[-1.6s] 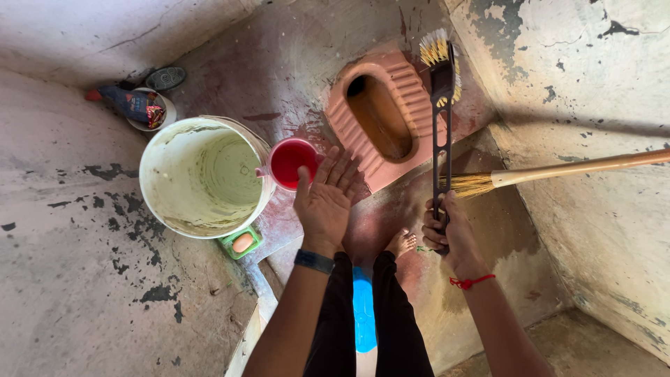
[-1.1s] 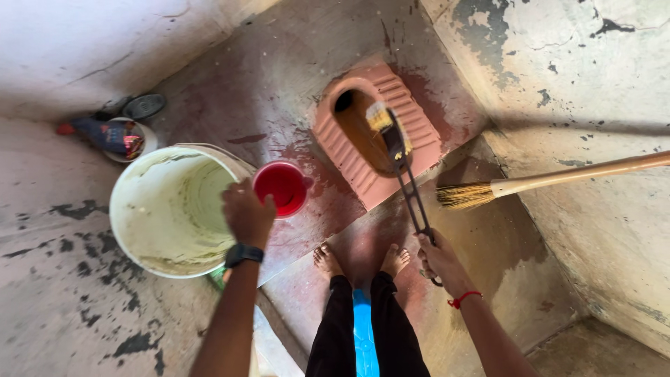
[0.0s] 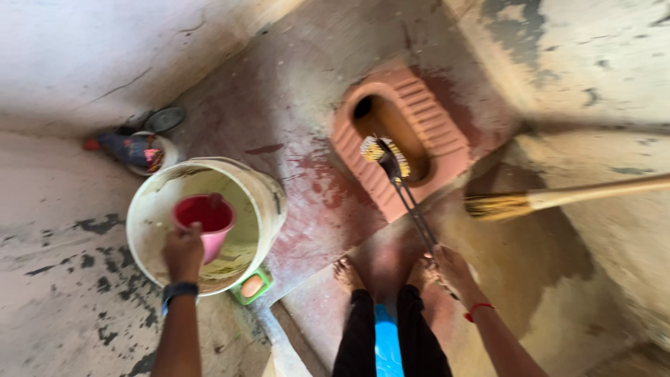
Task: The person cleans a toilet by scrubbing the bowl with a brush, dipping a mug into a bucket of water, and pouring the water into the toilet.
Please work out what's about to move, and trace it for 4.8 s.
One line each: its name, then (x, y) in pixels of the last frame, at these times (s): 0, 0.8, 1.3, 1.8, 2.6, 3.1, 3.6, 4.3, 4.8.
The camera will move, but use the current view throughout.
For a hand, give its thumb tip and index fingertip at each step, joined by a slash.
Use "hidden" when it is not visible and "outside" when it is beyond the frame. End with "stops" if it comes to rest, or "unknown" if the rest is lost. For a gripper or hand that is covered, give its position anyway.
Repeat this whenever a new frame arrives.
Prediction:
pink plastic mug: (205, 221) (236, 200) (167, 232) (309, 210) (343, 201) (342, 204) (346, 207) (341, 196) (340, 191)
black toilet brush with yellow-white bristles: (407, 203) (409, 186) (416, 210) (389, 206) (385, 196) (371, 195) (384, 188) (390, 184) (372, 146)
left hand: (196, 223)/(188, 233) (242, 201)/(236, 210) (158, 274)/(164, 265) (287, 238)/(289, 238) (331, 218)/(324, 224) (335, 217)/(327, 224) (349, 213)/(341, 216) (341, 206)/(332, 211) (334, 201)/(326, 209)
right hand: (436, 246)/(426, 257) (429, 234)/(433, 238) (441, 254)/(436, 239) (416, 248)/(418, 229) (410, 239)/(412, 220) (401, 234)/(402, 217) (412, 225)/(413, 209) (406, 226)/(413, 213) (390, 182)/(391, 185)

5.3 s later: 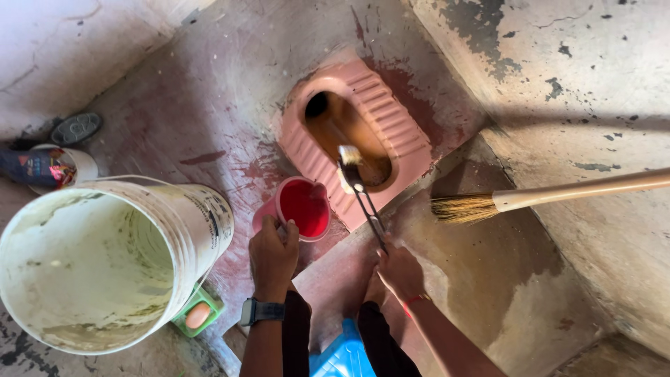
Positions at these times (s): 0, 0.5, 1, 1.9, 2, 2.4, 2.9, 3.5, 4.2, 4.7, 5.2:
pink plastic mug: (297, 208) (297, 208) (301, 208) (292, 201) (292, 197) (300, 196) (286, 187) (279, 185) (278, 205) (285, 214) (293, 228)
black toilet brush with yellow-white bristles: (364, 204) (344, 215) (338, 203) (345, 196) (346, 193) (325, 179) (320, 172) (320, 159) (345, 186) (379, 254) (389, 247)
left hand: (293, 221)/(282, 228) (294, 218)/(282, 224) (300, 211)/(285, 216) (284, 208)/(269, 211) (284, 209)/(270, 214) (295, 209)/(276, 212) (295, 199)/(276, 203) (275, 198)/(266, 207) (270, 226)/(265, 239) (275, 234)/(273, 243) (282, 248)/(278, 258)
right hand: (380, 252)/(388, 235) (366, 263)/(371, 243) (357, 253)/(363, 231) (359, 234)/(365, 217) (362, 240)/(367, 225) (341, 221)/(346, 204) (336, 219)/(341, 200) (338, 200)/(342, 188) (362, 237)/(368, 220) (404, 308)/(401, 283) (427, 292)/(422, 273)

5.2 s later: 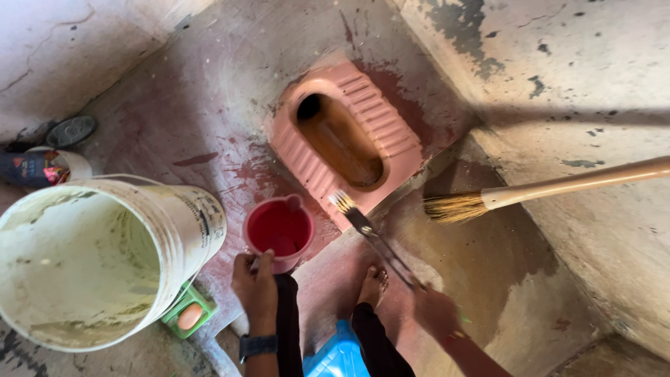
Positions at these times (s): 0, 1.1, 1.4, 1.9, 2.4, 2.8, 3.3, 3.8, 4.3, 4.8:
pink plastic mug: (278, 231) (281, 219) (287, 219) (289, 219) (297, 220) (291, 220) (274, 224) (284, 184) (283, 189) (290, 181)
black toilet brush with yellow-white bristles: (381, 248) (348, 223) (350, 247) (358, 238) (377, 216) (370, 208) (361, 208) (368, 228) (365, 224) (362, 204)
left hand: (267, 252)/(263, 262) (269, 239)/(264, 249) (274, 237)/(267, 249) (278, 237)/(269, 248) (285, 236)/(277, 243) (282, 234)/(270, 233) (260, 240)/(253, 258) (265, 193)/(260, 198) (262, 177)/(254, 186) (269, 173)/(265, 179)
right hand: (419, 293)/(414, 274) (354, 276)/(364, 260) (355, 305)/(366, 281) (360, 293)/(369, 280) (393, 253)/(398, 253) (384, 243)/(388, 243) (374, 247)/(375, 253) (394, 269)/(389, 248) (390, 255)/(398, 255) (387, 227)/(384, 213)

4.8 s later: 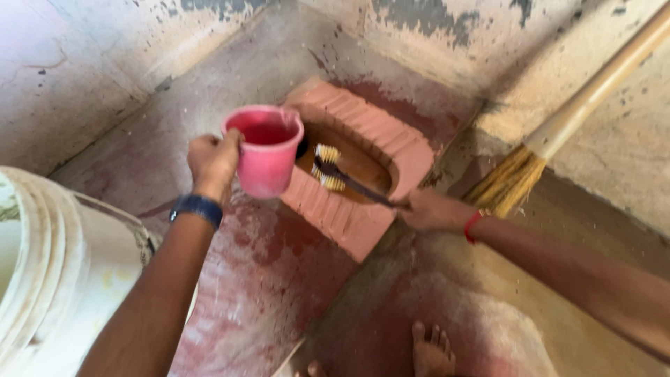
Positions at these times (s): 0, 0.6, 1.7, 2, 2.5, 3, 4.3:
pink plastic mug: (264, 149) (243, 145) (250, 143) (237, 142) (227, 146) (228, 147) (225, 157)
black toilet brush with yellow-white bristles: (361, 188) (340, 178) (309, 150) (301, 171) (289, 166) (288, 156) (324, 176)
left hand: (236, 132)/(236, 148) (217, 133)/(217, 144) (225, 121)/(218, 136) (213, 122)/(207, 136) (202, 124)/(197, 138) (201, 128)/(196, 143) (198, 131)/(188, 143)
right hand: (400, 207)/(393, 200) (378, 213)/(373, 198) (337, 181)/(337, 165) (313, 206)/(314, 196) (292, 191)/(293, 205) (292, 183)/(297, 195) (347, 198)/(349, 194)

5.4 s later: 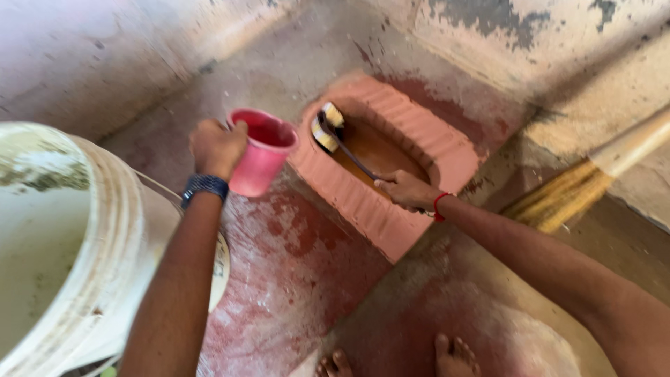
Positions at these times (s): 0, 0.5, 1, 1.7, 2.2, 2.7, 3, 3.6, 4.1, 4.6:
pink plastic mug: (260, 151) (260, 150) (258, 150) (264, 154) (264, 152) (255, 152) (230, 114) (239, 116) (248, 132) (252, 125)
black toilet brush with yellow-white bristles: (354, 158) (343, 152) (361, 165) (343, 158) (363, 166) (359, 167) (356, 167) (350, 165) (342, 160) (338, 154)
left hand: (241, 125)/(231, 138) (240, 124)/(230, 136) (240, 124)/(229, 136) (246, 125)/(233, 137) (267, 127)/(264, 131) (235, 114)/(231, 119) (204, 91)/(195, 99) (210, 86)/(198, 100) (225, 96)/(211, 112) (231, 98)/(220, 110)
right hand: (380, 187)/(378, 177) (367, 181)/(366, 173) (398, 187)/(395, 182) (359, 184)/(362, 176) (402, 187)/(397, 183) (395, 188)/(391, 179) (387, 194)/(385, 188) (377, 192)/(377, 183) (365, 189)/(362, 176) (355, 183)/(357, 174)

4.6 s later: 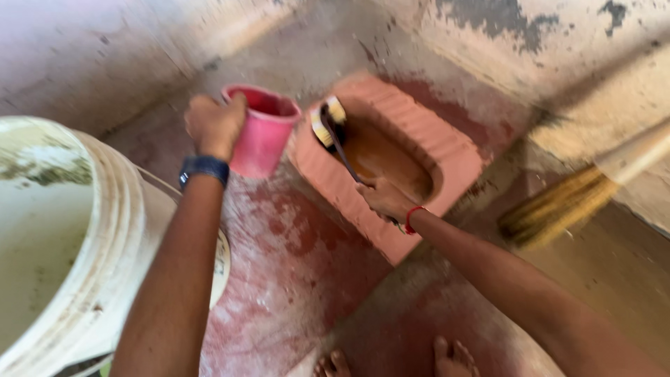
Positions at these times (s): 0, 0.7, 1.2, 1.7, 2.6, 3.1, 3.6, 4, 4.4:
pink plastic mug: (261, 130) (264, 135) (272, 142) (275, 158) (288, 166) (286, 162) (285, 158) (287, 156) (292, 157)
black toilet brush with yellow-white bristles: (344, 159) (359, 168) (362, 153) (379, 169) (367, 169) (378, 183) (400, 192) (399, 193) (405, 203)
left hand: (241, 104)/(230, 116) (244, 104)/(232, 117) (251, 113)/(243, 124) (264, 128)/(258, 136) (278, 135)/(267, 142) (280, 132)/(264, 138) (276, 132)/(263, 139) (278, 128)/(263, 136) (281, 127)/(269, 137)
right hand: (361, 189)/(363, 179) (382, 191)/(380, 190) (396, 169)/(398, 168) (417, 187)/(415, 183) (395, 189)/(396, 190) (406, 211)/(403, 204) (433, 219)/(429, 213) (427, 224)/(421, 216) (440, 236)/(432, 222)

